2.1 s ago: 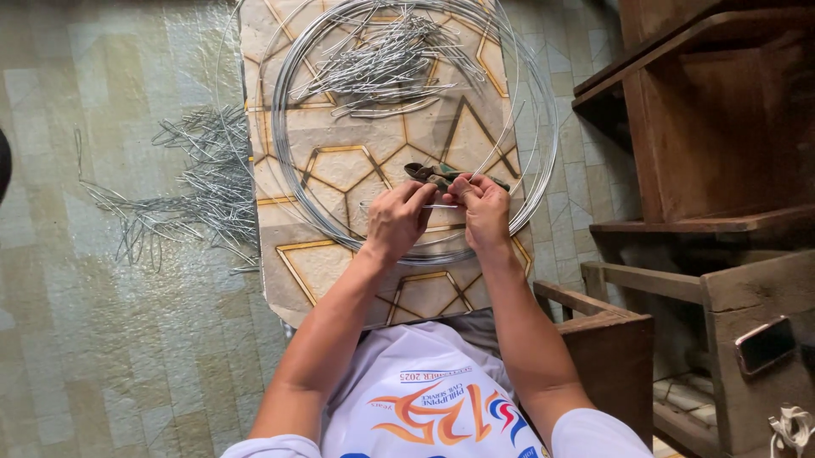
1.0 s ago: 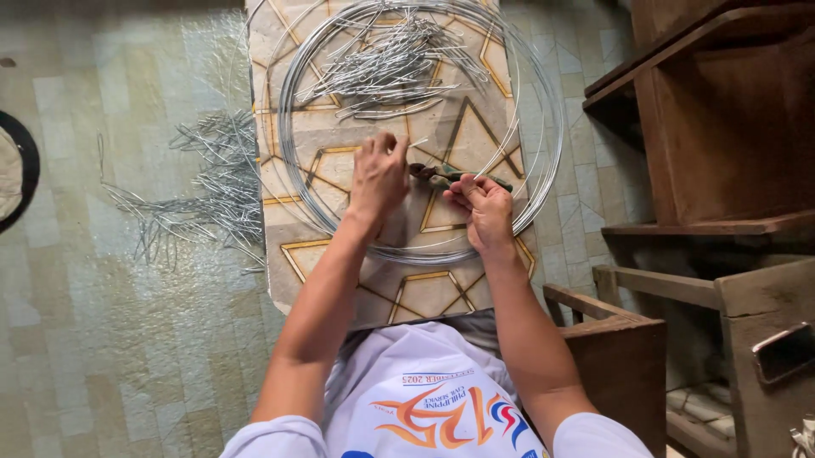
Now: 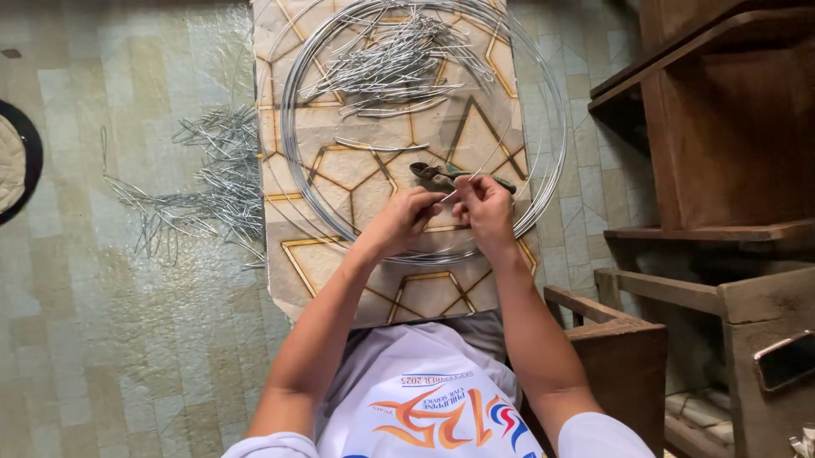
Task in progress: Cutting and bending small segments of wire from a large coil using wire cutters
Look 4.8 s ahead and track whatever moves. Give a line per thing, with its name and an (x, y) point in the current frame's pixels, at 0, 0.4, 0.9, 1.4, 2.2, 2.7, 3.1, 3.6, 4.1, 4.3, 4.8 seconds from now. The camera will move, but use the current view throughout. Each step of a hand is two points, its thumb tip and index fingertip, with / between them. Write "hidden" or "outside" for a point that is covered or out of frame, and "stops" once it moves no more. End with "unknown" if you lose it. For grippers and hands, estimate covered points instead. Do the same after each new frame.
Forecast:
left hand: (439, 210)/(446, 200) (413, 214)/(412, 234) (423, 219)/(417, 232) (424, 222)/(418, 235) (427, 219)/(419, 229) (429, 220)/(427, 229) (429, 219)/(429, 224) (443, 212)/(448, 207) (438, 213)/(444, 203) (438, 216)/(443, 209) (434, 213)/(438, 209)
right hand: (459, 180)/(457, 185) (468, 180)/(465, 187) (470, 181)/(467, 187) (471, 182)/(468, 189) (472, 179)/(470, 186) (472, 182)/(470, 189) (472, 180)/(470, 188) (468, 182)/(466, 188) (571, 149)/(572, 154) (552, 111)/(593, 108) (579, 111)/(562, 121)

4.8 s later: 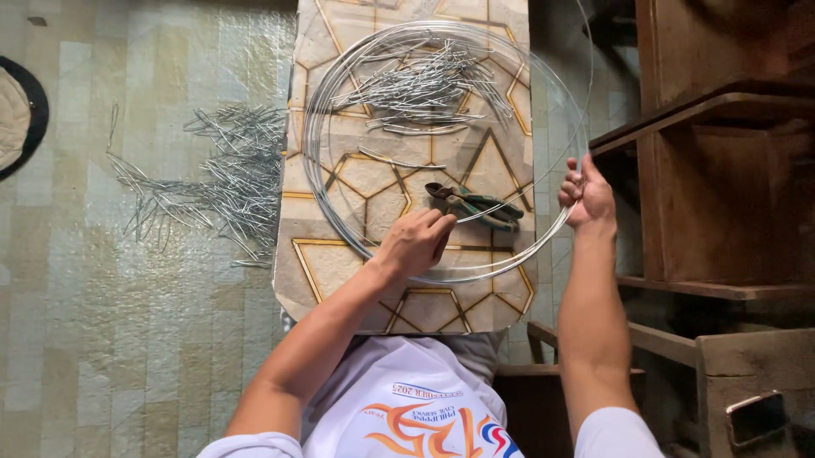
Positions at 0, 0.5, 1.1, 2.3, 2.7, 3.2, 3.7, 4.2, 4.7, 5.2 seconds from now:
large coil of silver wire: (443, 150) (452, 134) (437, 145) (445, 140) (447, 142) (446, 145) (448, 146) (450, 149) (453, 148) (446, 142)
left hand: (446, 228)/(450, 225) (434, 220)/(439, 215) (421, 216)/(427, 214) (409, 197)/(411, 193) (410, 200)/(408, 202) (412, 198)/(407, 206) (417, 203)/(415, 195) (420, 212)/(413, 211) (418, 210)/(422, 210) (432, 225)/(420, 218)
right hand: (587, 153)/(570, 161) (551, 219)/(541, 220) (513, 229)/(522, 219) (446, 221)/(450, 215) (449, 222)/(454, 221) stops

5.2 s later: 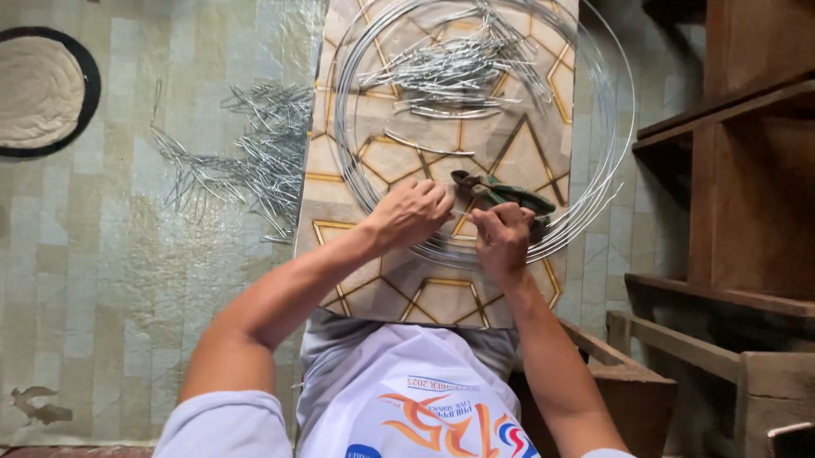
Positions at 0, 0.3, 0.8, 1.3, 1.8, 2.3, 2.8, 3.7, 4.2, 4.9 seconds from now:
left hand: (453, 214)/(441, 206) (440, 219)/(428, 215) (455, 210)/(443, 205) (450, 212)/(450, 177) (436, 178)/(445, 186) (433, 177)/(443, 189) (444, 182)/(448, 189) (445, 185)/(448, 188) (444, 186)/(449, 189) (426, 175)/(430, 174)
right hand: (470, 213)/(474, 215) (471, 215)/(472, 218) (473, 212)/(476, 214) (475, 208)/(479, 211) (474, 209)/(479, 210) (469, 210)/(475, 210) (474, 209)/(476, 210) (470, 206)/(475, 207) (471, 207)/(476, 209) (463, 211)/(499, 188)

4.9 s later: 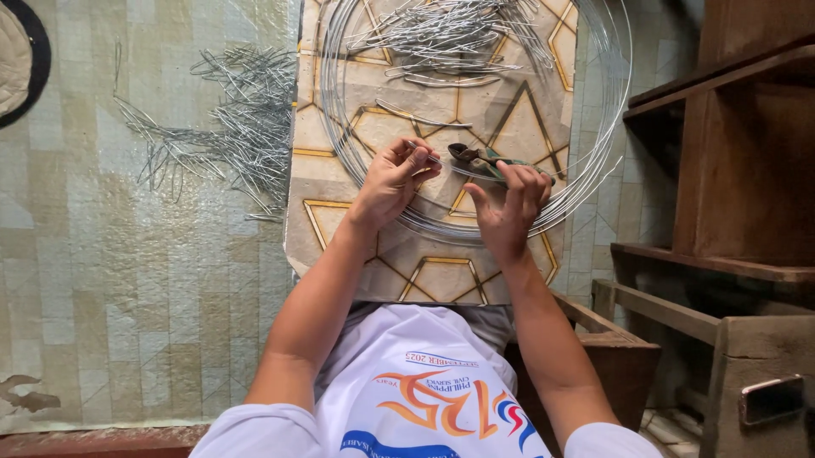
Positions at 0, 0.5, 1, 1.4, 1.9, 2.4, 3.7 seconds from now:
green-handled wire cutters: (497, 165) (497, 165) (497, 165) (498, 165) (543, 123) (497, 252) (494, 247)
left hand: (423, 149)/(427, 148) (422, 146)/(422, 134) (456, 190)/(461, 185) (458, 194)/(456, 191) stops
right hand: (463, 187)/(502, 162) (478, 181)/(480, 175) (465, 186)/(470, 182) (497, 181)/(504, 171) (531, 145)/(532, 140) (492, 249)/(483, 266) (498, 242)/(491, 257)

